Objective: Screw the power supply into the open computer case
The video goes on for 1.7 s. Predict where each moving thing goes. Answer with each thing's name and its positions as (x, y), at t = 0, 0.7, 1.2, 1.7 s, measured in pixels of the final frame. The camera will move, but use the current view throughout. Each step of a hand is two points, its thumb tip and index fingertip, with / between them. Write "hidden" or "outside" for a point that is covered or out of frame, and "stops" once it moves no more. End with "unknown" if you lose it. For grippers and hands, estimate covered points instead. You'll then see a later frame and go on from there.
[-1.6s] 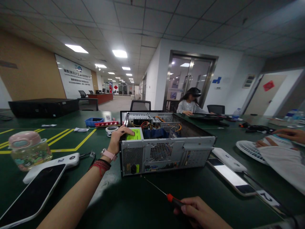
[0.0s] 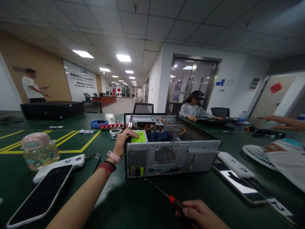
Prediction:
red and black screwdriver: (172, 200) (171, 187) (172, 181) (173, 185)
right hand: (181, 208)/(176, 213) (180, 192)/(179, 191) (181, 181)/(183, 182) (182, 188)/(184, 189)

